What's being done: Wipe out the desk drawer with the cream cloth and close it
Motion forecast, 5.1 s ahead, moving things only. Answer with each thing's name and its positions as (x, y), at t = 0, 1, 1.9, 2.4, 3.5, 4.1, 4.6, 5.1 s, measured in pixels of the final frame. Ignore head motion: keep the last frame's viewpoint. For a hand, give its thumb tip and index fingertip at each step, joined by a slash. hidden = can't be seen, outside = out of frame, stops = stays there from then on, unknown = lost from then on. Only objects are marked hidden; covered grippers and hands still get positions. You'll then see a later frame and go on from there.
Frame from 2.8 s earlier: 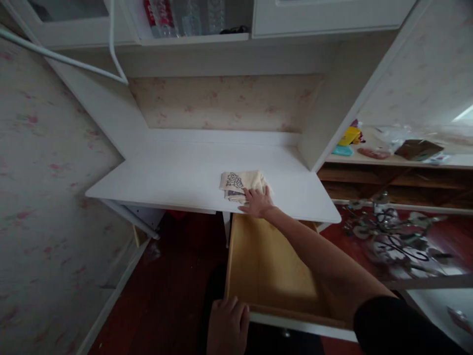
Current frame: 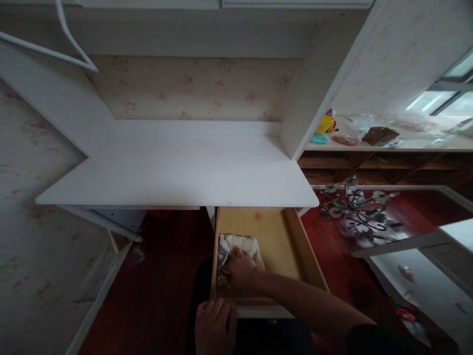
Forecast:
cream printed cloth: (239, 256) (275, 265) (245, 224) (275, 259) (241, 226) (234, 228) (280, 225) (279, 279)
right hand: (226, 284)/(225, 270) (282, 283)/(270, 261) (244, 237)/(238, 223) (286, 278)/(273, 262) (248, 247)/(238, 229) (234, 235)/(232, 237) (285, 230)/(282, 229) (290, 293)/(292, 290)

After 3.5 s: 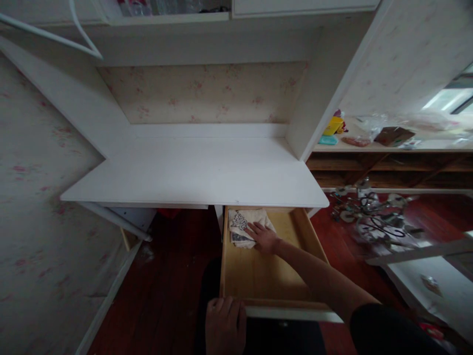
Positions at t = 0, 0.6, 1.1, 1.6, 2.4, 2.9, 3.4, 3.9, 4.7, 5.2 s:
cream printed cloth: (249, 226) (241, 227) (288, 225) (289, 279) (232, 225) (265, 221) (293, 270) (232, 245) (289, 226) (265, 274)
right hand: (256, 247)/(246, 229) (241, 234)/(240, 235) (294, 230)/(291, 230) (300, 293)/(302, 291) (236, 231)/(229, 220) (271, 223)/(268, 223) (307, 285)/(301, 282) (229, 242)/(225, 235) (292, 234)/(291, 238) (263, 286)/(257, 282)

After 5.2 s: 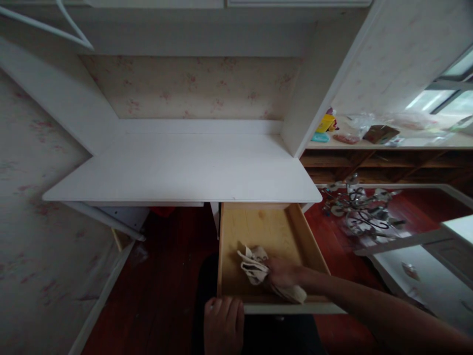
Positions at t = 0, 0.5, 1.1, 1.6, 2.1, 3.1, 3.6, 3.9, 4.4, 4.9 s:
cream printed cloth: (262, 269) (228, 250) (215, 219) (247, 296) (331, 269) (305, 238) (386, 277) (353, 261) (310, 239) hidden
wooden drawer with white front: (266, 253) (269, 253) (268, 256) (270, 253) (275, 259) (282, 255) (278, 242) (273, 224) (263, 200) (263, 200)
left hand: (236, 306)/(241, 306) (232, 309)/(238, 301) (222, 321)/(228, 310) (219, 308)/(220, 303) (258, 297)/(259, 288) (253, 315)/(248, 298) (234, 279)/(236, 258) (233, 241)/(234, 223) (234, 202)/(240, 192) (216, 190)/(216, 183)
right hand: (260, 280)/(254, 277) (230, 263)/(222, 256) (223, 223)/(213, 216) (268, 309)/(257, 308) (362, 277)/(341, 269) (323, 250)/(305, 237) (395, 278)/(389, 265) unknown

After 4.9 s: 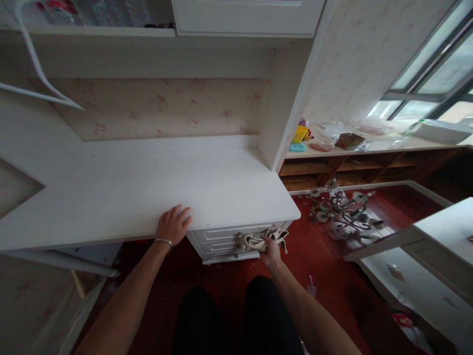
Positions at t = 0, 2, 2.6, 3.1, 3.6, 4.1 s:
cream printed cloth: hidden (222, 238) (235, 242) (261, 233) (229, 205) (203, 191)

